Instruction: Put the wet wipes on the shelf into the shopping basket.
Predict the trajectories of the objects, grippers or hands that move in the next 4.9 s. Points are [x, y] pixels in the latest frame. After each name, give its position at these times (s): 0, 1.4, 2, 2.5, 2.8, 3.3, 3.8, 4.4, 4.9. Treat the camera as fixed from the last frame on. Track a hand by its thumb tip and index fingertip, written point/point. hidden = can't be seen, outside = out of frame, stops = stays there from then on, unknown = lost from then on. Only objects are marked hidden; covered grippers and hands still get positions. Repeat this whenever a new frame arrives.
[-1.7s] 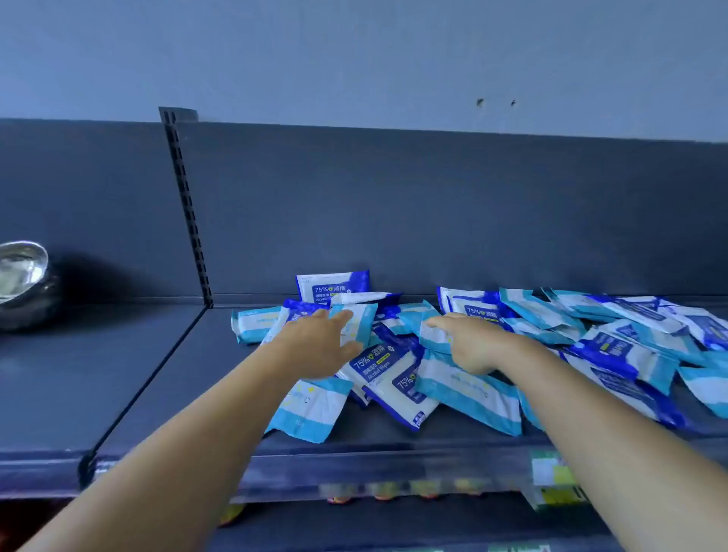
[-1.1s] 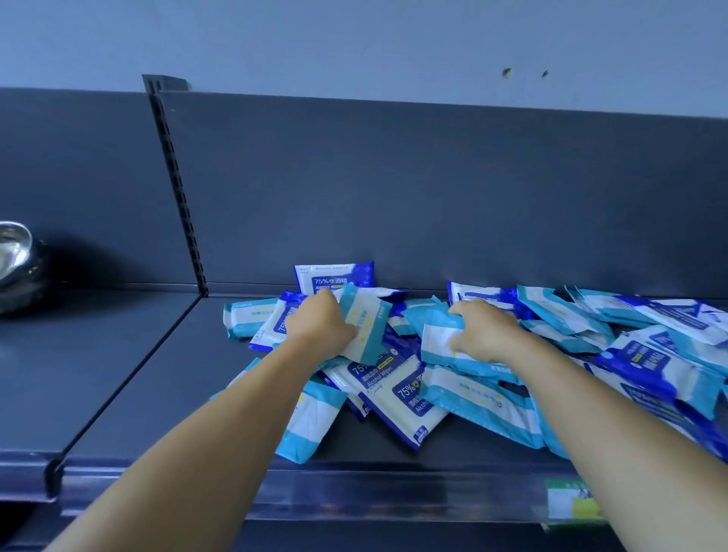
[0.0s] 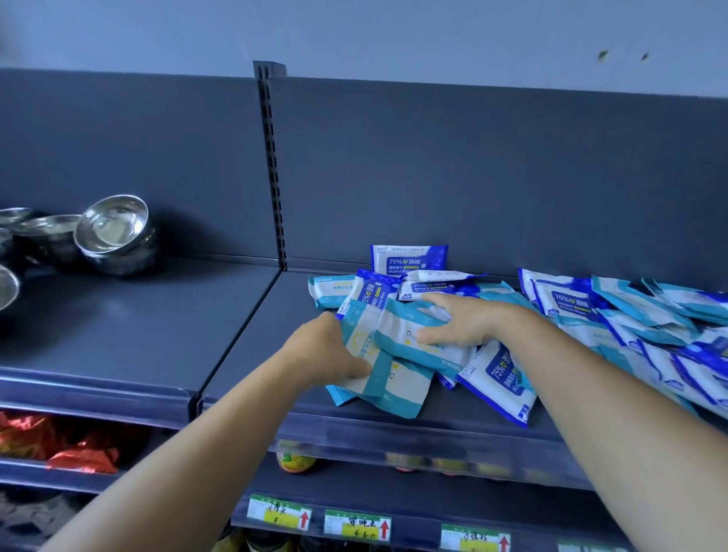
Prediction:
teal and white wet wipe packs: [362, 347] [344, 290] outside hidden hidden hidden hidden hidden hidden
teal and white wet wipe packs: [421, 338] [439, 303] outside hidden hidden hidden hidden hidden hidden
left hand: [367, 361]/[345, 337] [342, 294]/[332, 277] [699, 447]/[680, 416] unknown
right hand: [416, 338]/[420, 292] [438, 295]/[452, 277] outside unknown

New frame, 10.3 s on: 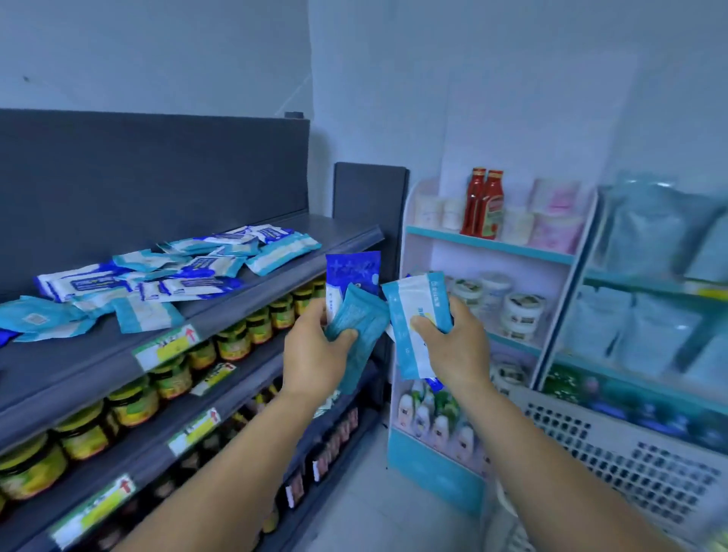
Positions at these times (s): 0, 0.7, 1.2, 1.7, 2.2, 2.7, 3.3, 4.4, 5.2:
bunch of teal and blue wet wipe packs: [356, 319] [627, 397] [622, 468] [595, 525] [579, 539] stops
bunch of teal-white and blue wet wipe packs: [419, 326] [693, 423] [672, 489] [632, 531] [635, 551] stops
bunch of plain teal and blue wet wipe packs: [34, 314] [34, 314] [34, 314] [34, 314] [34, 314] [34, 314] [34, 314] [34, 314] outside
left hand: [352, 328]/[339, 322] [608, 398]/[599, 396] [608, 461]/[602, 449] [587, 515]/[574, 504] [591, 501]/[580, 464] [526, 408]/[510, 378] [302, 390]/[280, 345] outside outside
right hand: [417, 315]/[425, 310] [685, 410]/[696, 415] [676, 485]/[684, 494] [636, 530]/[643, 540] [619, 505]/[620, 484] [538, 406]/[535, 388] [319, 378]/[318, 336] outside outside

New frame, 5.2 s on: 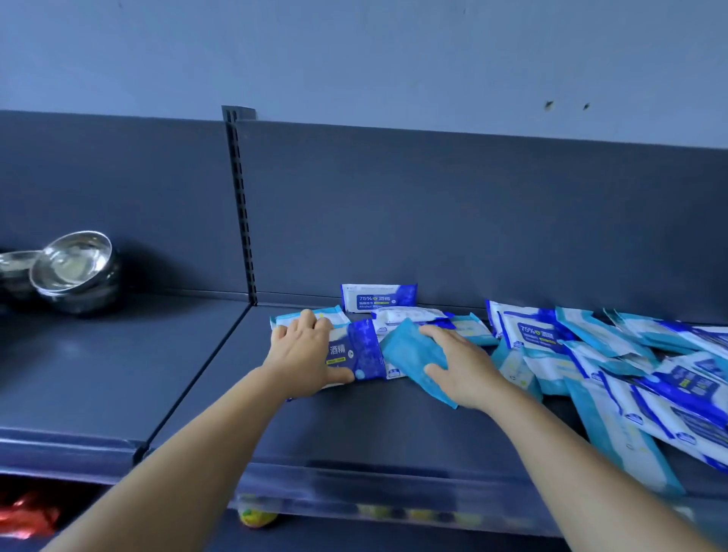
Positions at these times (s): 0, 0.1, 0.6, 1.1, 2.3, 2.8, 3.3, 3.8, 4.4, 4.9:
bunch of blue-white and teal wet wipe packs: [347, 353] [337, 343] [335, 367] [315, 387] outside hidden hidden hidden hidden hidden
bunch of plain teal and blue wet wipe packs: [417, 359] [407, 359] [409, 398] [400, 406] outside hidden hidden hidden hidden hidden
left hand: [357, 370]/[329, 329] [351, 357]/[322, 323] [355, 369]/[333, 338] [345, 376]/[314, 334] [686, 446]/[668, 427] unknown
right hand: [428, 361]/[422, 324] [411, 359]/[410, 319] [387, 386]/[400, 348] [378, 400]/[410, 366] outside unknown

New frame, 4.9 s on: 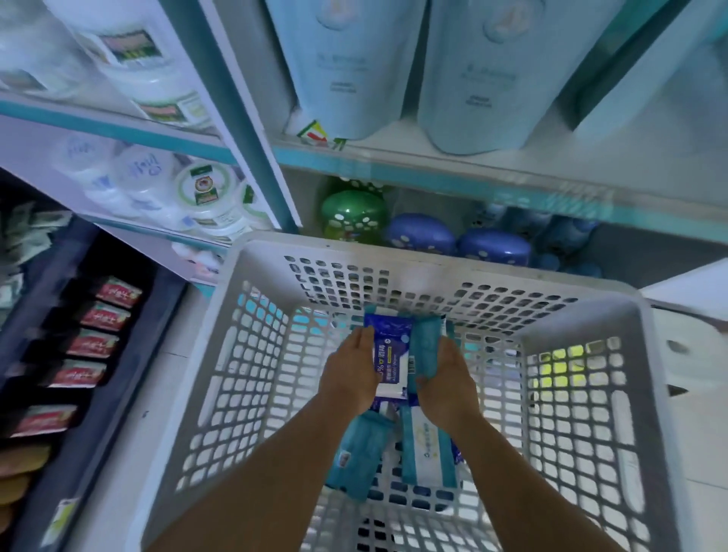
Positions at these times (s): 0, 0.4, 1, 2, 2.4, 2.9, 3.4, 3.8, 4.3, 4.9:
left hand: [378, 370]/[365, 319] [257, 408]/[256, 341] unknown
right hand: [421, 374]/[445, 334] [297, 401]/[326, 336] unknown

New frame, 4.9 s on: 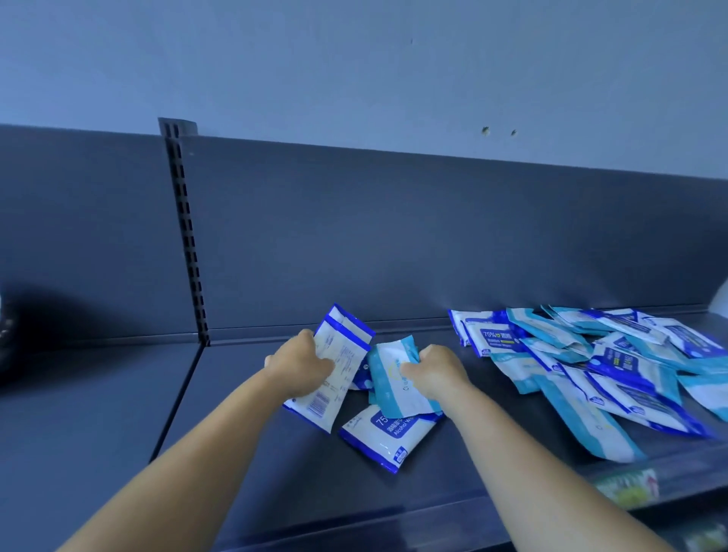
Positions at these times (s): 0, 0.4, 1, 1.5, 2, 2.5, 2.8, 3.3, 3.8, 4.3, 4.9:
white and blue wet wipe packs: [331, 368] [353, 355] [609, 398] outside hidden hidden hidden hidden hidden hidden hidden
teal and white wet wipe packs: [400, 378] [404, 369] [713, 448] hidden hidden hidden hidden hidden hidden hidden hidden
left hand: [326, 358]/[316, 351] [343, 347]/[337, 339] [593, 386]/[584, 367] outside unknown
right hand: [407, 365]/[416, 369] [405, 352]/[422, 332] [699, 421]/[716, 389] outside unknown

